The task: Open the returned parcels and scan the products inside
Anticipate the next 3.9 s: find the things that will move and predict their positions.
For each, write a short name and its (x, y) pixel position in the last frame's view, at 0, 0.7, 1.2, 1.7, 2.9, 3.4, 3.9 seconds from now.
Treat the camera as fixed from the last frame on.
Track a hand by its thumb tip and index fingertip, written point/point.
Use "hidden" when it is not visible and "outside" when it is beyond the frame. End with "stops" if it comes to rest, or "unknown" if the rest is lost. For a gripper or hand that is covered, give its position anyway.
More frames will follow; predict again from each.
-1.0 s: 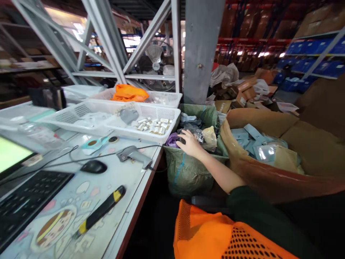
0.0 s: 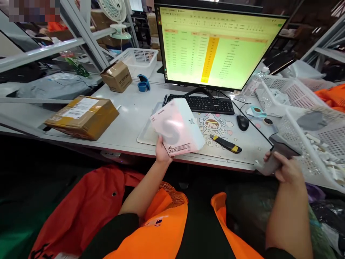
pink and pale blue beauty product box: (178, 127) (169, 128) (162, 129) (156, 131) (150, 133) (152, 133) (154, 132)
grey handheld barcode scanner: (279, 153) (244, 159) (269, 144) stops
right hand: (268, 151)/(270, 148) (235, 169)/(236, 172) (265, 141)/(266, 141) (215, 111)/(217, 106) (215, 109)/(218, 104) (207, 104)/(211, 100) (209, 113)/(213, 108)

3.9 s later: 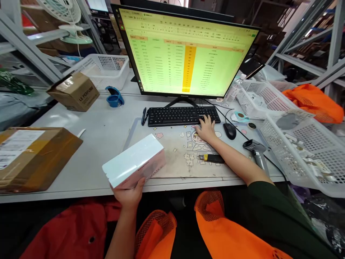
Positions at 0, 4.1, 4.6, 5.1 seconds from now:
cardboard parcel with yellow tape: (33, 158) (123, 158) (128, 164) (122, 166)
grey handheld barcode scanner: (257, 153) (247, 165) (260, 158) (260, 158)
left hand: (145, 174)/(121, 170) (115, 147)/(111, 118) (133, 155)/(128, 122) (118, 169)/(110, 132)
right hand: (196, 126)/(199, 119) (240, 169)/(241, 165) (225, 136)/(225, 134) (199, 121)/(202, 118)

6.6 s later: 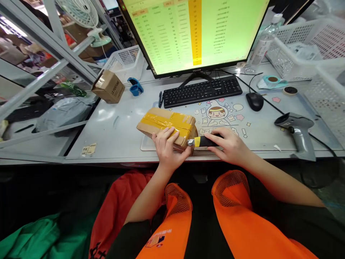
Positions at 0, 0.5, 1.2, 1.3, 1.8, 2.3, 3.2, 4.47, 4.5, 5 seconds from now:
cardboard parcel with yellow tape: (167, 129) (160, 129) (147, 132) (144, 134) (139, 131) (145, 131) (168, 130) (169, 130) (169, 129) (178, 134)
black and yellow utility knife: (205, 142) (248, 103) (198, 144) (190, 141) (176, 138) (226, 109) (159, 132) (245, 110) (247, 110) (176, 121)
left hand: (188, 144)/(179, 134) (152, 148)/(150, 143) (113, 134)/(116, 127) (124, 142)/(124, 134) (157, 143)/(152, 139) (141, 144)/(132, 131) (164, 146)/(160, 142) (162, 146)/(158, 142) (162, 146)/(157, 142) (167, 131)/(161, 114)
right hand: (208, 147)/(203, 135) (243, 110)/(247, 98) (203, 148)/(196, 138) (193, 146)/(188, 135) (181, 144)/(174, 135) (226, 111)/(224, 104) (162, 134)/(165, 128) (243, 116)/(250, 116) (246, 115)/(252, 115) (180, 119)/(183, 121)

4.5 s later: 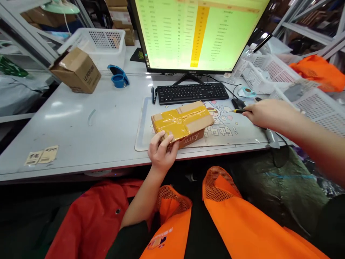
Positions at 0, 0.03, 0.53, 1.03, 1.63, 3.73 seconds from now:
cardboard parcel with yellow tape: (182, 125) (182, 124) (186, 130) (185, 127) (196, 136) (226, 138)
black and yellow utility knife: (243, 111) (243, 111) (193, 116) (233, 112) (233, 119) hidden
left hand: (175, 142)/(171, 138) (175, 142)/(171, 137) (180, 126)/(168, 109) (180, 125)/(168, 111) (198, 122)/(185, 109) (220, 131)/(232, 122)
right hand: (241, 116)/(244, 116) (242, 115)/(245, 116) (199, 114)/(198, 117) (228, 108)/(233, 109) (235, 121)/(225, 118) (252, 123)/(243, 111)

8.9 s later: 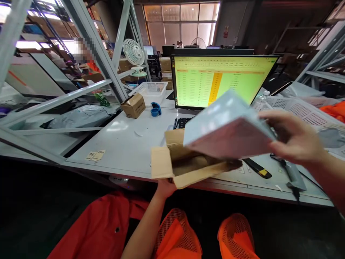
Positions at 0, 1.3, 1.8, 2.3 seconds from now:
cardboard parcel with yellow tape: (191, 162) (161, 133) stops
pink and pale blue beauty product box: (229, 129) (221, 145) (209, 147) (200, 161)
grey handheld barcode scanner: (291, 171) (291, 163) (269, 168) (277, 165)
left hand: (185, 179)/(175, 171) (219, 146)/(204, 128) (212, 150)/(193, 131) (196, 161)/(186, 148)
right hand: (261, 140)/(257, 119) (290, 174)/(300, 176) (267, 182)/(265, 175) (270, 159)/(274, 163)

